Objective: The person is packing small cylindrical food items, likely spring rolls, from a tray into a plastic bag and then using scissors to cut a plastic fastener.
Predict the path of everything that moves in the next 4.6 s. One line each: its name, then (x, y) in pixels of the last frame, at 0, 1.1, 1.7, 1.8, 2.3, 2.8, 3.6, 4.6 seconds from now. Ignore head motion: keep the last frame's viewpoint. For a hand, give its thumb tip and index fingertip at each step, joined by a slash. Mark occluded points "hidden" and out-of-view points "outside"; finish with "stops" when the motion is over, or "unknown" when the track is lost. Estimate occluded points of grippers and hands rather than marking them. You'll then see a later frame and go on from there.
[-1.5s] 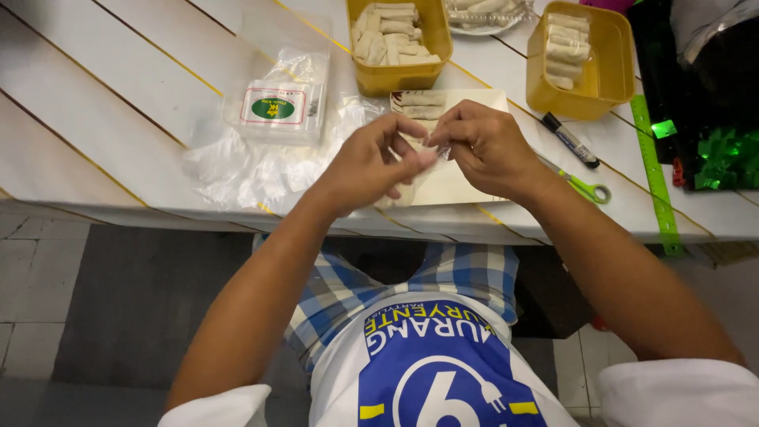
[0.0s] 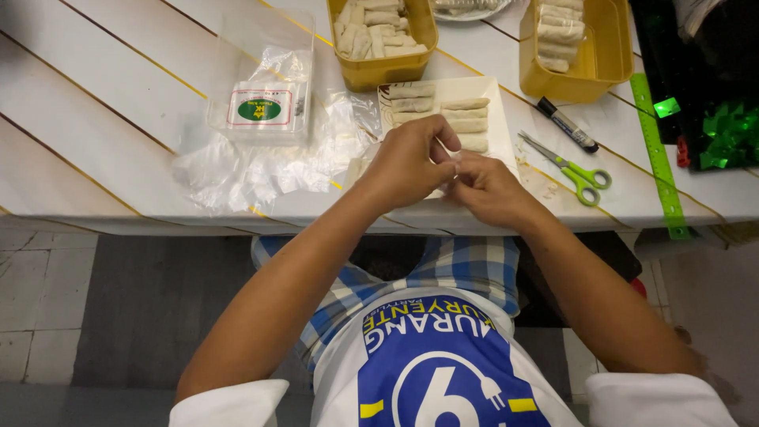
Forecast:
clear plastic bag of spring rolls: (370, 176) (384, 186) (387, 186) (386, 187) (370, 201) (383, 192) (411, 145) (452, 129)
left hand: (450, 167)/(455, 148) (362, 207)/(368, 164) (363, 213)/(361, 187) (366, 212)/(362, 190) (345, 188)/(351, 188) (365, 170)/(366, 170) (427, 123)/(413, 108) (467, 92)/(461, 81)
right hand: (441, 185)/(438, 187) (450, 178)/(433, 171) (435, 172)/(421, 154) (438, 173)/(424, 147) (458, 176)/(453, 156) (452, 212)/(438, 191) (440, 191)/(443, 166) (479, 169)/(484, 158)

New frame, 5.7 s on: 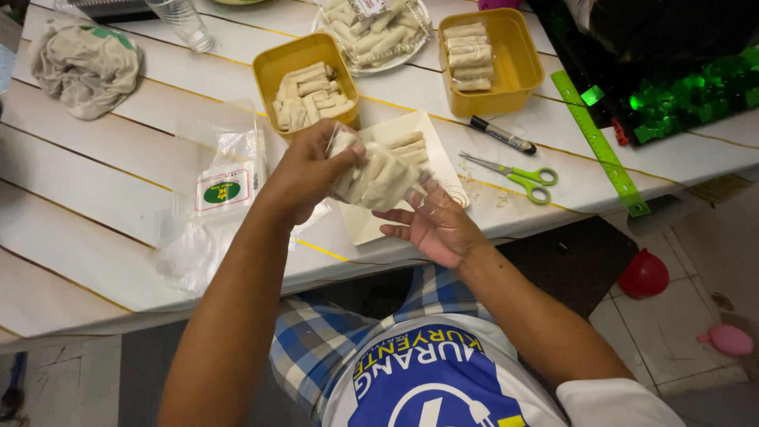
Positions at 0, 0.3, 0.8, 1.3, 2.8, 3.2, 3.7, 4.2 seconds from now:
clear plastic bag of spring rolls: (377, 174) (375, 202) (368, 206) (373, 175) (365, 176) (361, 175) (361, 174) (368, 169)
left hand: (364, 148)/(360, 139) (363, 195)/(354, 180) (367, 200)/(353, 186) (374, 169)/(369, 146) (364, 174)/(363, 151) (352, 171)/(351, 149) (349, 171)/(352, 150) (360, 167)/(362, 145)
right hand: (411, 197)/(407, 171) (407, 202)/(403, 179) (403, 202)/(395, 180) (412, 199)/(413, 178) (391, 216)/(387, 194) (389, 219)/(387, 204) (394, 213)/(388, 196) (398, 209)/(397, 168)

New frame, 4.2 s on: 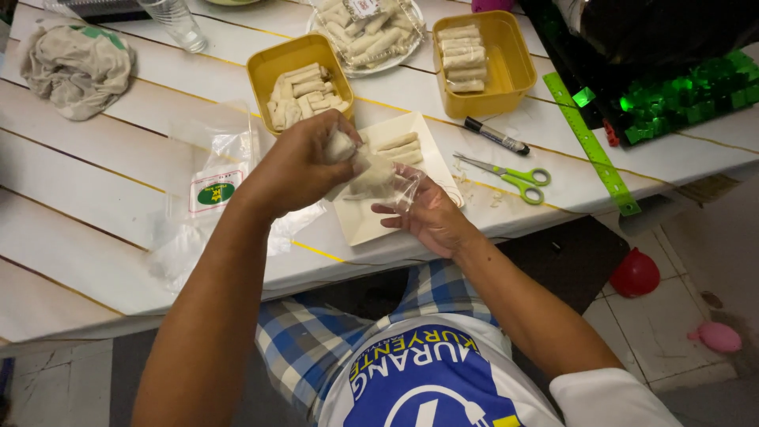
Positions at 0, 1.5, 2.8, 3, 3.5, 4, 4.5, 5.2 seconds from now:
clear plastic bag of spring rolls: (365, 168) (370, 164) (367, 173) (367, 170) (365, 168) (362, 167) (364, 169) (313, 196)
left hand: (357, 167)/(359, 145) (364, 139)/(365, 121) (364, 144)/(368, 125) (361, 145)/(368, 122) (355, 143)/(364, 123) (349, 140)/(354, 117) (357, 142)/(358, 125) (330, 189)/(321, 169)
right hand: (395, 208)/(394, 168) (399, 204)/(392, 177) (388, 232)/(378, 203) (387, 222)/(389, 200) (380, 221)/(376, 199) (386, 229)/(382, 203) (378, 223)/(382, 206) (391, 230)/(394, 215)

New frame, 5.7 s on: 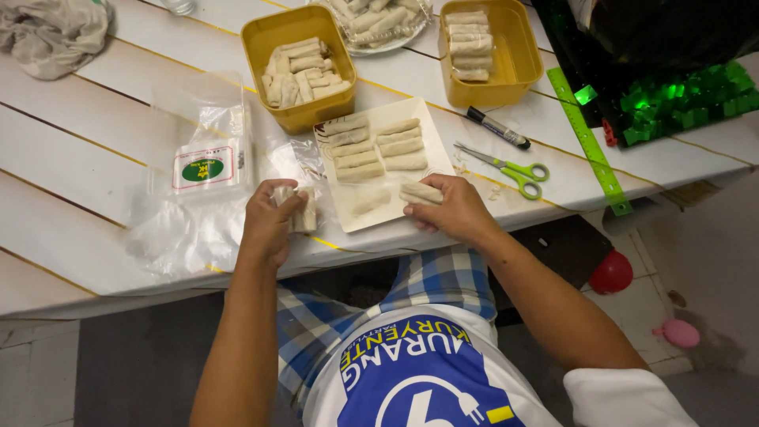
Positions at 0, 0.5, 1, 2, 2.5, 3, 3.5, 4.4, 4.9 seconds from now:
spring roll with loose flap: (423, 192) (435, 193) (401, 202) (418, 185) (415, 194) (386, 201) (388, 206) (386, 213) (389, 221)
spring roll: (416, 199) (424, 200) (379, 216) (372, 196) (380, 200) hidden hidden hidden (381, 192)
left hand: (305, 194)/(294, 185) (314, 203)/(293, 183) (393, 235)/(367, 200) (374, 209)/(366, 192) (384, 192)/(373, 181) (380, 200)/(371, 181) (388, 212)/(373, 185) (382, 210)/(373, 196) (389, 211)/(385, 202)
right hand: (407, 211)/(412, 198) (415, 208)/(416, 197) (391, 219)/(382, 204) (406, 193)/(401, 183) (409, 205)/(407, 188) (379, 215)/(376, 178) (385, 197)/(384, 192) (387, 214)/(397, 174) (408, 205)/(409, 182)

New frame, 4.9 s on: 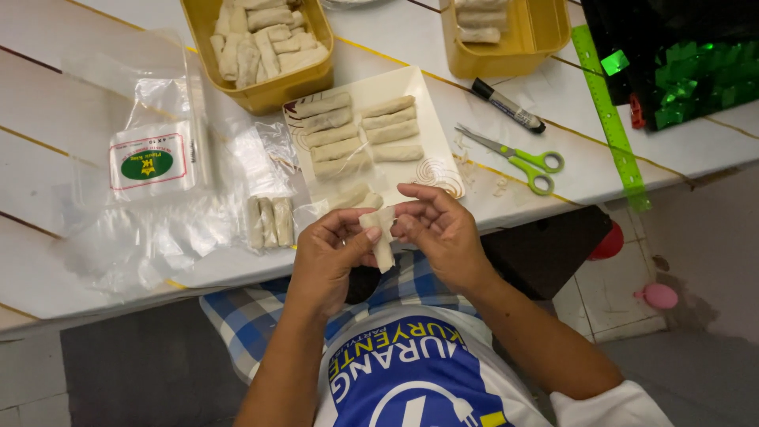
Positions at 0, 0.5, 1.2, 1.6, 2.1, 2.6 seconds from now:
green-handled scissors: (517, 157) (517, 157) (523, 170) (530, 176) (527, 223) (490, 241)
spring roll with loose flap: (379, 238) (391, 231) (450, 195) (453, 189) (459, 181) (471, 186)
left hand: (379, 230)/(375, 213) (389, 223)/(385, 206) (454, 182)/(451, 170) (458, 174)/(453, 164) (462, 166)/(456, 158) (473, 171)/(467, 163)
right hand: (402, 220)/(403, 188) (542, 189)/(543, 177) (547, 191)/(550, 172) (555, 199)/(559, 180) (538, 263)/(531, 227) (507, 281)/(482, 251)

